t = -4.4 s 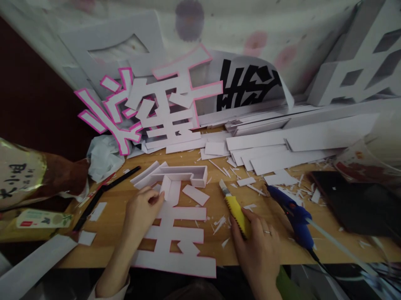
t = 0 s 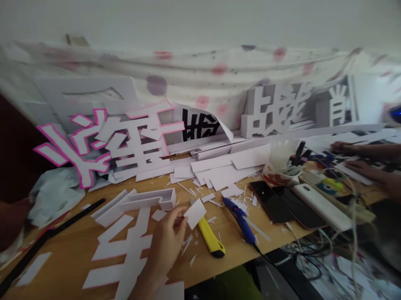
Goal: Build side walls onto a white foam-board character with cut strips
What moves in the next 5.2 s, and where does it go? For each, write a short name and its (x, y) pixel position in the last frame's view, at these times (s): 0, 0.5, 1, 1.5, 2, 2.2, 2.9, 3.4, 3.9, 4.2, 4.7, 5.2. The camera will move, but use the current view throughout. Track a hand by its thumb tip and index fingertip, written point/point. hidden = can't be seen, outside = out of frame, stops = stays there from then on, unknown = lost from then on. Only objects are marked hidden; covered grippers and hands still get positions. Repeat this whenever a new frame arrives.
small white foam-board piece: (195, 213) (198, 244) (133, 177) (157, 171) (154, 177) stops
small white foam-board piece: hidden hidden hidden hidden hidden hidden hidden (103, 210) (107, 226) (107, 226) (107, 226) (102, 223)
left hand: (186, 218)/(188, 211) (185, 256)/(192, 241) (121, 188)/(120, 180) (150, 172)/(151, 169) (156, 171)/(155, 169) (153, 171)/(151, 168) (180, 169)/(178, 166) (83, 213)/(84, 212) (88, 229)/(95, 226) (92, 227)/(97, 224) (91, 229)/(97, 223) (88, 235)/(94, 226)

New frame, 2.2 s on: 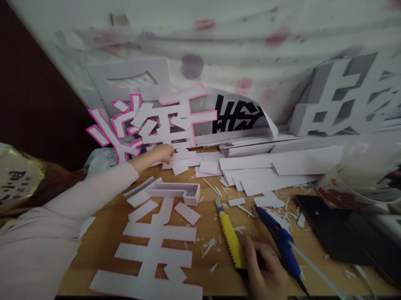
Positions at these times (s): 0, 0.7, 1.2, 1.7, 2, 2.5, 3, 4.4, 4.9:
small white foam-board piece: hidden hidden (135, 194) (139, 207) (140, 207) (141, 206) (140, 202) (145, 206) (177, 190)
left hand: (179, 162)/(178, 159) (208, 164)/(205, 160) (117, 195)/(118, 194) (121, 209)/(127, 206) (124, 207)/(129, 204) (124, 208)/(129, 204) (121, 213)/(126, 205) (124, 216)/(126, 208) unknown
right hand: (245, 242)/(243, 251) (242, 242)/(242, 255) (242, 241)/(242, 251) (239, 240)/(242, 248) (238, 240)/(242, 247) (238, 241)/(241, 248) (244, 244)/(243, 233) (161, 295)/(154, 276) (158, 279)/(154, 272)

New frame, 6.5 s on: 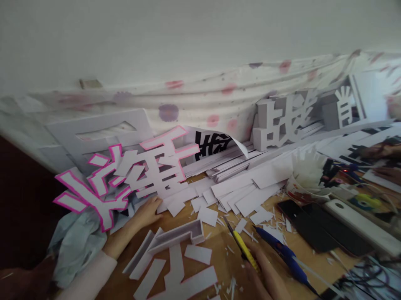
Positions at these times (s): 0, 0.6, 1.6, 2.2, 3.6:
yellow utility knife: (243, 247) (225, 215) (198, 196) (197, 199) (225, 227)
long white foam-board strip: (182, 196) (187, 194) (188, 196) (190, 195) (200, 187)
left hand: (161, 216)/(164, 204) (166, 213)/(172, 201) (169, 212)/(168, 201) (179, 207)/(181, 195) (192, 198)/(190, 191)
right hand: (248, 265)/(243, 245) (226, 223)/(225, 214) (200, 202)/(197, 192) (199, 206)/(196, 195) (231, 247)/(228, 227)

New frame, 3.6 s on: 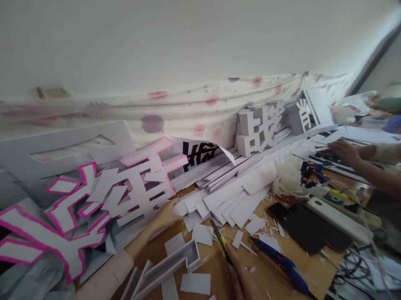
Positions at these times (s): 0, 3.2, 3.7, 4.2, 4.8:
yellow utility knife: (223, 246) (226, 278) stops
short white foam-board strip: hidden (162, 215) (163, 217) (162, 218) outside
long white foam-board strip: (191, 202) (187, 204) (196, 200) (195, 201) (185, 208)
left hand: (183, 216)/(181, 207) (165, 212)/(164, 208) (167, 218)/(164, 212) (166, 221)/(163, 215) outside/(128, 294)
right hand: (232, 268)/(226, 245) (201, 233)/(192, 224) (165, 223)/(165, 211) (165, 223)/(164, 212) outside

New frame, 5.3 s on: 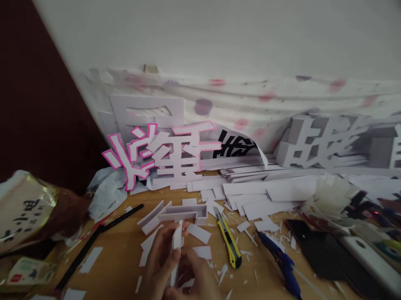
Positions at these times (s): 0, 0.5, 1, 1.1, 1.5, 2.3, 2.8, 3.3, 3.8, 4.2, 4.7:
yellow utility knife: (228, 239) (225, 231) (230, 243) (210, 258) (209, 256) (226, 256) (221, 262) (230, 251) (229, 248) (218, 272) (221, 261)
short white foam-board strip: (177, 250) (161, 251) (175, 242) (178, 241) (179, 239) (193, 252) (190, 244) (187, 246) (184, 249) (186, 247) (184, 254)
left hand: (175, 244)/(174, 226) (155, 231)/(173, 231) (182, 246)/(183, 243) (184, 253)/(183, 235) (183, 261)/(184, 230) (197, 273)/(198, 237) (188, 258)/(197, 233) unknown
right hand: outside/(166, 258) (224, 239)/(229, 230) (225, 257)/(224, 235) (214, 275)/(206, 243) (210, 270)/(201, 246) (228, 265)/(217, 244) (223, 278)/(209, 250) (231, 261)/(220, 241) (231, 254)/(221, 239) (218, 292)/(206, 258) (224, 278)/(210, 254)

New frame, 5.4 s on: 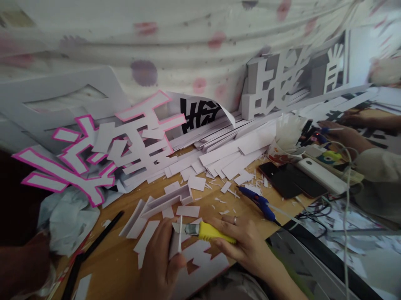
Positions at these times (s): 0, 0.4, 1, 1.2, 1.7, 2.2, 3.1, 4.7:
yellow utility knife: (209, 232) (214, 217) (209, 223) (218, 215) (216, 244) (215, 258) (213, 224) (226, 204)
short white foam-board strip: (177, 238) (175, 247) (172, 261) (171, 266) (188, 261) (188, 262) (201, 254) (162, 258)
right hand: (212, 239)/(200, 220) (215, 220)/(206, 209) (213, 231)/(202, 214) (214, 228)/(206, 219) (214, 260)/(222, 249) (211, 283)/(218, 259) (209, 226)/(218, 228) (177, 249)/(175, 232)

